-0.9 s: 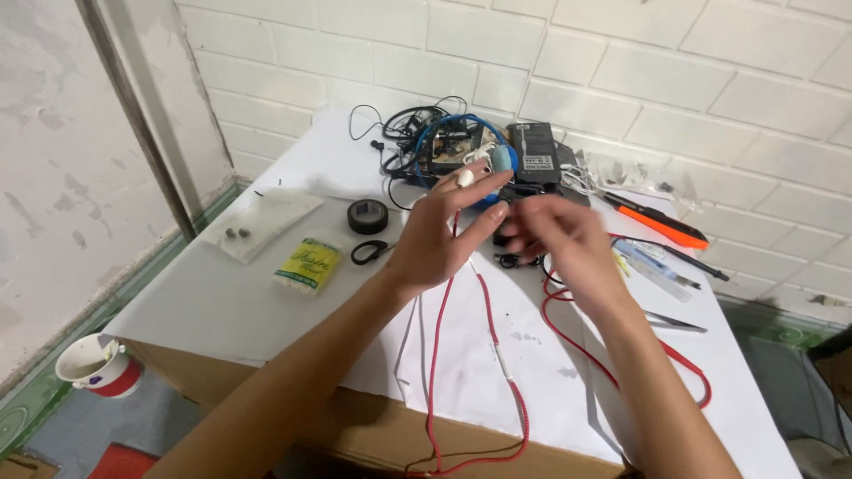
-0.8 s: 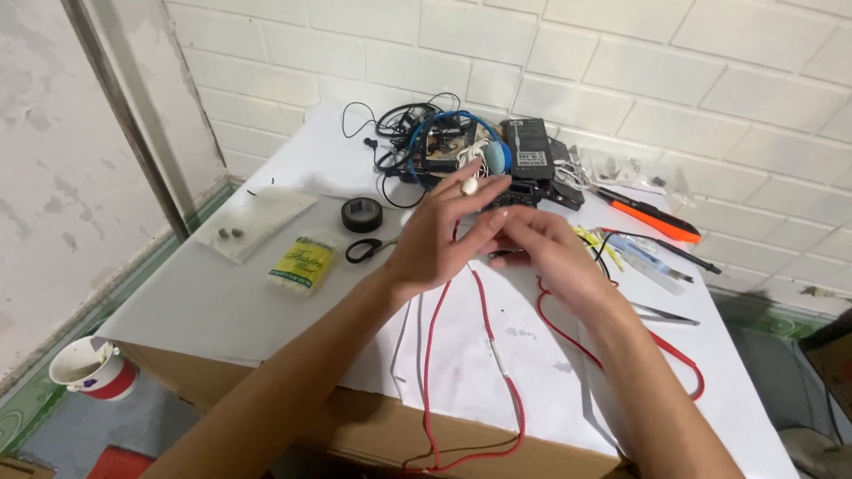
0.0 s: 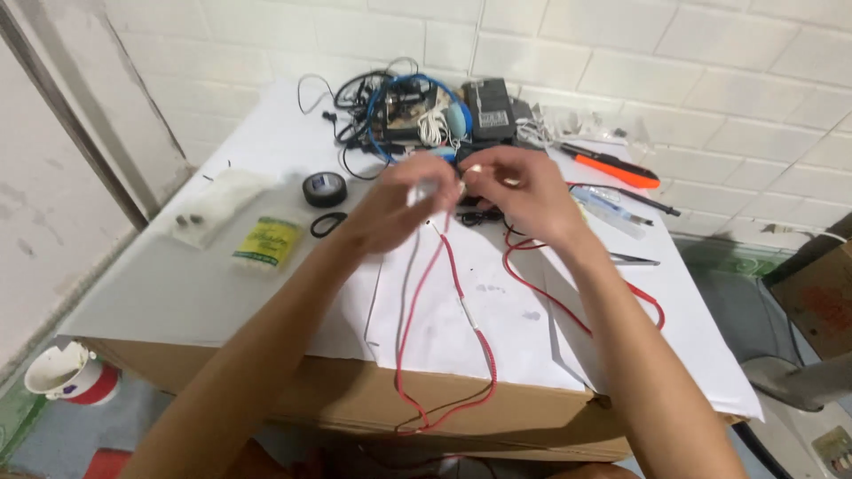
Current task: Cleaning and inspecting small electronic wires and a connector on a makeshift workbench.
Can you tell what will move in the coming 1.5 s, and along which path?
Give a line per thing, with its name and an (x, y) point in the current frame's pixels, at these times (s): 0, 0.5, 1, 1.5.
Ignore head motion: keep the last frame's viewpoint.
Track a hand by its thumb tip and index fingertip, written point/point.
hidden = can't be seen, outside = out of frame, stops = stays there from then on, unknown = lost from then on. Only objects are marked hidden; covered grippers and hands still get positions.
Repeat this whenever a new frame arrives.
white earbud shell: (473, 172) (496, 466) outside outside
red earphone cable: (482, 339) (495, 387) (484, 401) (477, 387)
left hand: (454, 195)/(446, 198) (350, 473)/(349, 443) outside outside
right hand: (471, 174)/(467, 164) (504, 458)/(479, 352) outside outside

